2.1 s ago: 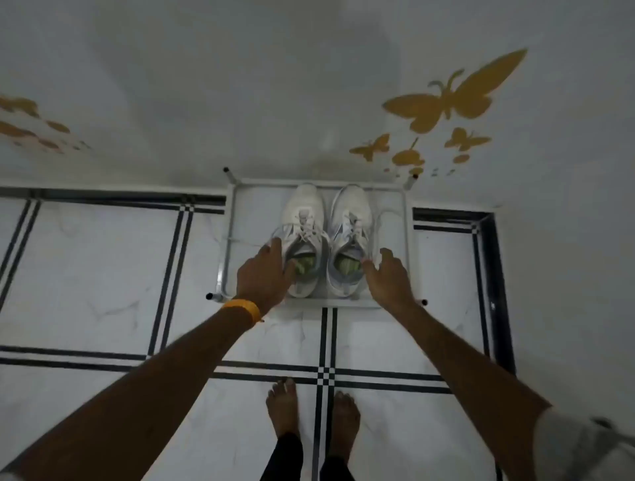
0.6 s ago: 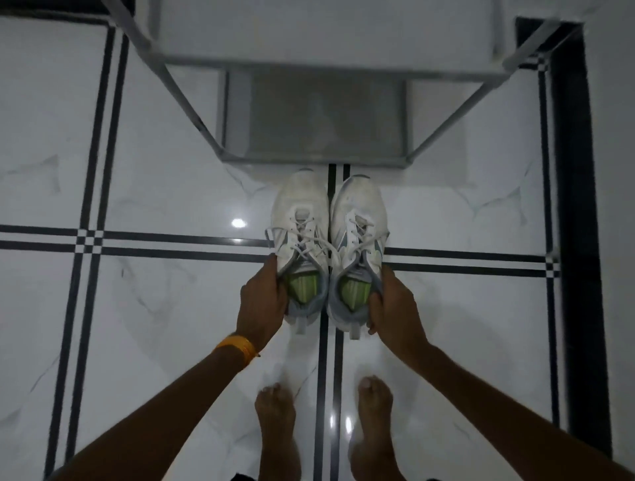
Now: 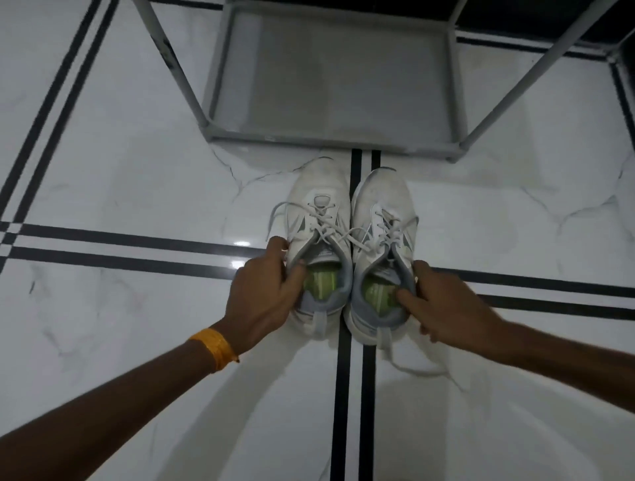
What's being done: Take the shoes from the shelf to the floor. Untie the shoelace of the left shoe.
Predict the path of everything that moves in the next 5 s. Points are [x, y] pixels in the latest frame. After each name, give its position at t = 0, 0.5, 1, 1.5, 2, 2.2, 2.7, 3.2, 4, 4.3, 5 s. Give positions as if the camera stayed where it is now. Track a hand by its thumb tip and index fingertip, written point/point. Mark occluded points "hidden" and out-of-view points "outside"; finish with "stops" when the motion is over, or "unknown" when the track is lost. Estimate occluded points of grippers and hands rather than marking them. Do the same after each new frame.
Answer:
white and grey sneaker: [319, 246] [319, 263] [320, 263] [318, 287] [318, 302] [318, 296] [319, 313] [316, 287] [319, 297] stops
white and grey sneaker: [382, 254] [421, 444] stops
left hand: [302, 256]/[293, 248] [305, 229]/[303, 238] [318, 245]/[295, 252] [319, 203]/[303, 241] [388, 225]/[372, 207] [376, 153]/[339, 181] [348, 172]/[359, 167] [323, 147]/[344, 148] [337, 184]/[347, 154] [347, 138]/[358, 76] [340, 134]/[327, 157]
right hand: [391, 286]/[408, 289] [342, 241]/[337, 246] [335, 247]/[358, 252] [369, 205]/[402, 231] [346, 127]/[377, 156] [396, 111]/[377, 100] [371, 88]/[368, 124] [311, 275]/[323, 267] [371, 135]/[375, 183] [377, 31]/[376, 95] [332, 164]/[348, 150]

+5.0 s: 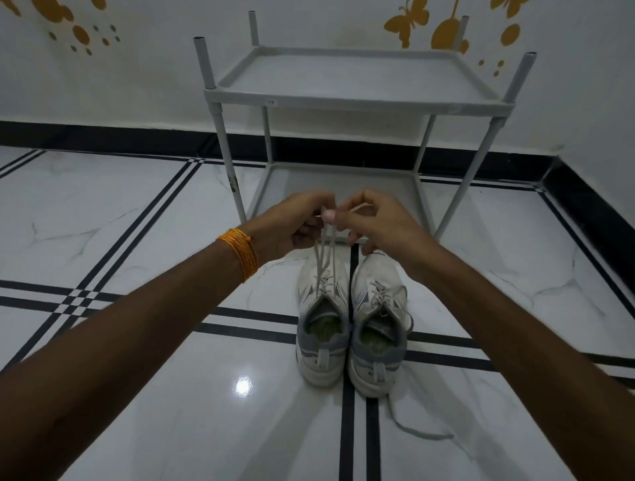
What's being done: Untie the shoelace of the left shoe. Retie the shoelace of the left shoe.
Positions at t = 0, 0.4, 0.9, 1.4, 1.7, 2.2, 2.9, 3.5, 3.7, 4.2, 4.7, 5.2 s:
left hand: [333, 209]/[326, 217] [303, 217]/[301, 214] [264, 273]/[257, 267] [306, 295]/[306, 295] [300, 306]/[298, 302] [297, 303]/[293, 307] [318, 276]/[325, 274] [325, 285]/[324, 281] [325, 284]/[323, 285] [330, 290]/[322, 284] [326, 279]/[327, 279] [321, 285]/[319, 292]
right hand: [328, 216]/[338, 214] [376, 218]/[387, 229] [405, 289]/[416, 275] [354, 295]/[348, 300] [359, 310]/[357, 308] [332, 286]/[328, 291] [334, 287]/[327, 278] [329, 287]/[339, 283] [331, 289]/[335, 280] [328, 286]/[323, 282] [331, 287]/[337, 279] [324, 295]/[327, 286]

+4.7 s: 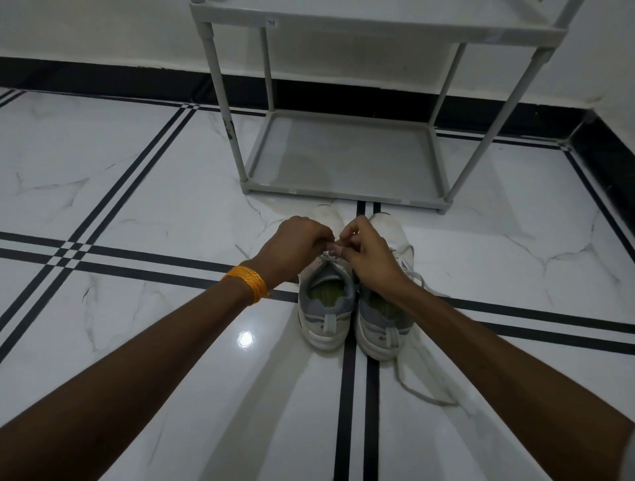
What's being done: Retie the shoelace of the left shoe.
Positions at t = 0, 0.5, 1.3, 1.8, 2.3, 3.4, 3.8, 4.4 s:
white and grey sneaker: [326, 278] [319, 277] [313, 277] [315, 276] [319, 275] [315, 293] [327, 278] [317, 281]
left hand: [330, 237]/[332, 238] [325, 244]/[323, 251] [304, 253]/[303, 252] [297, 248]/[289, 245] [289, 258]/[288, 238] [328, 254]/[342, 238] [319, 269]/[327, 252] [297, 276]/[305, 269]
right hand: [336, 246]/[343, 237] [328, 254]/[332, 244] [366, 255]/[368, 269] [366, 261]/[370, 250] [375, 260]/[382, 267] [331, 263]/[332, 254] [355, 269]/[350, 266] [354, 268]/[348, 264]

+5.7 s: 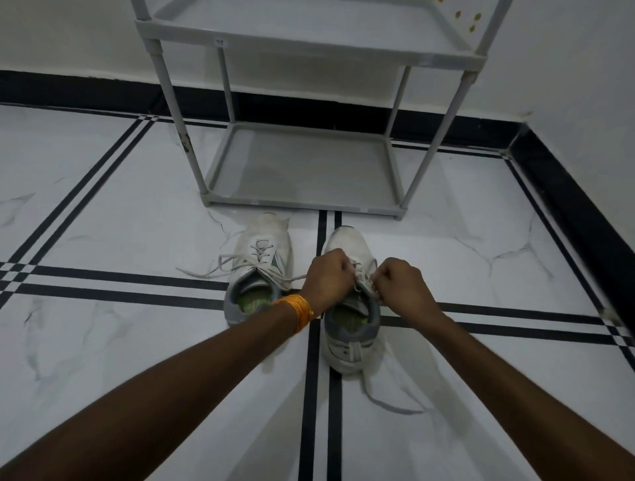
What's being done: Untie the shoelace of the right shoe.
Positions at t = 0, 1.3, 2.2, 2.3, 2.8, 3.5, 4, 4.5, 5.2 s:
left hand: [350, 268]/[350, 271] [326, 195]/[329, 193] [359, 204]/[361, 194] [356, 213]/[363, 194] [347, 220]/[367, 178] [327, 209]/[360, 168] [354, 208]/[364, 225] [348, 201]/[342, 197] [344, 186]/[346, 204]
right hand: [377, 274]/[374, 282] [361, 246]/[368, 256] [363, 211]/[358, 212] [353, 225]/[352, 226] [364, 201]/[362, 206] [422, 144]/[412, 159] [378, 138]/[361, 144] [374, 179]/[369, 177] [344, 206]/[354, 212]

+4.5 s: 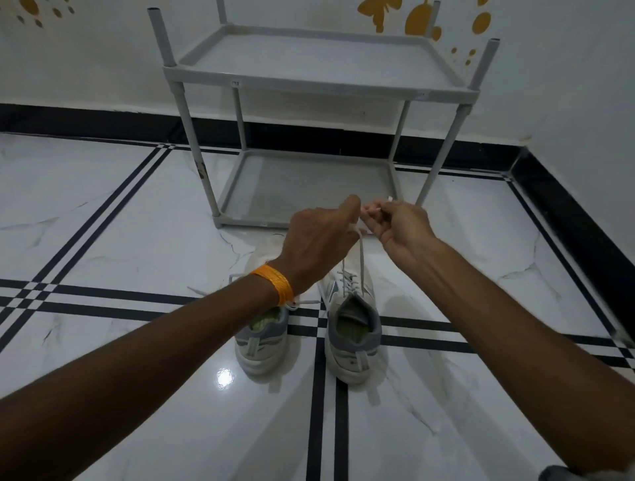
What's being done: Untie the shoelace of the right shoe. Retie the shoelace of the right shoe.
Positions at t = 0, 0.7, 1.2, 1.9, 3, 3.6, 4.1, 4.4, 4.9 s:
white and grey sneaker: [350, 308] [349, 309] [342, 306] [343, 308] [335, 309] stops
left hand: [353, 224]/[347, 221] [349, 210]/[351, 227] [276, 273]/[274, 265] [324, 285]/[320, 293] [333, 267]/[342, 277] [344, 279]/[326, 266] [339, 272]/[334, 276] [343, 283]/[336, 279] [341, 276]/[340, 276]
right hand: [377, 204]/[372, 202] [349, 229]/[358, 235] [424, 296]/[436, 300] [366, 288]/[368, 288] [351, 267]/[343, 268] [349, 275]/[346, 271] [342, 284]/[346, 272] [340, 283]/[339, 279] [350, 278]/[349, 287]

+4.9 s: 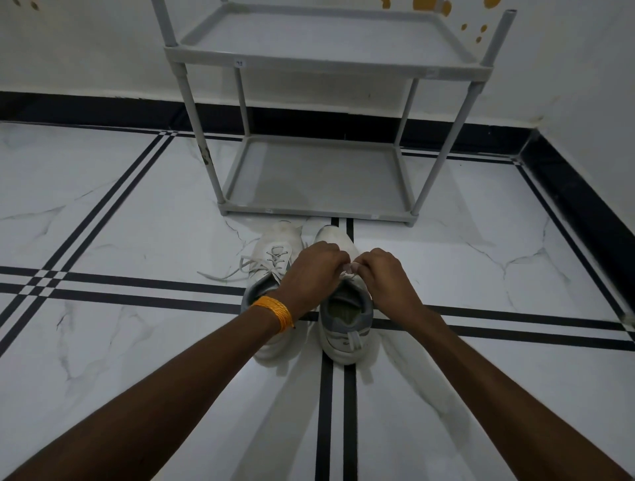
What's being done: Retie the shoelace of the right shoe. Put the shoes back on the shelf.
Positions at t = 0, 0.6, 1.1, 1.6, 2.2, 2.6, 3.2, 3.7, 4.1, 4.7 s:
white and grey sneaker: [270, 280] [270, 280] [270, 280] [270, 280] [270, 280] [270, 280] [270, 280] [270, 280] [274, 281] [280, 169]
white and grey sneaker: [343, 296] [344, 295] [343, 291] [343, 290] [348, 292] [347, 293] [346, 296] [347, 296] [336, 287] [359, 240]
left hand: [347, 261]/[347, 262] [341, 263]/[346, 275] [305, 269]/[314, 265] [293, 272]/[295, 266] [300, 269]/[309, 252] [342, 283]/[345, 273] [331, 286]/[333, 278] [316, 263]/[313, 252] [263, 296]/[258, 291] [267, 259]/[267, 232]
right hand: [357, 263]/[355, 272] [347, 267]/[353, 265] [383, 293]/[387, 301] [395, 298]/[394, 302] [393, 298]/[396, 302] [363, 293]/[364, 286] [370, 302]/[368, 286] [363, 283]/[371, 278] [355, 292]/[360, 292] [393, 262]/[380, 254]

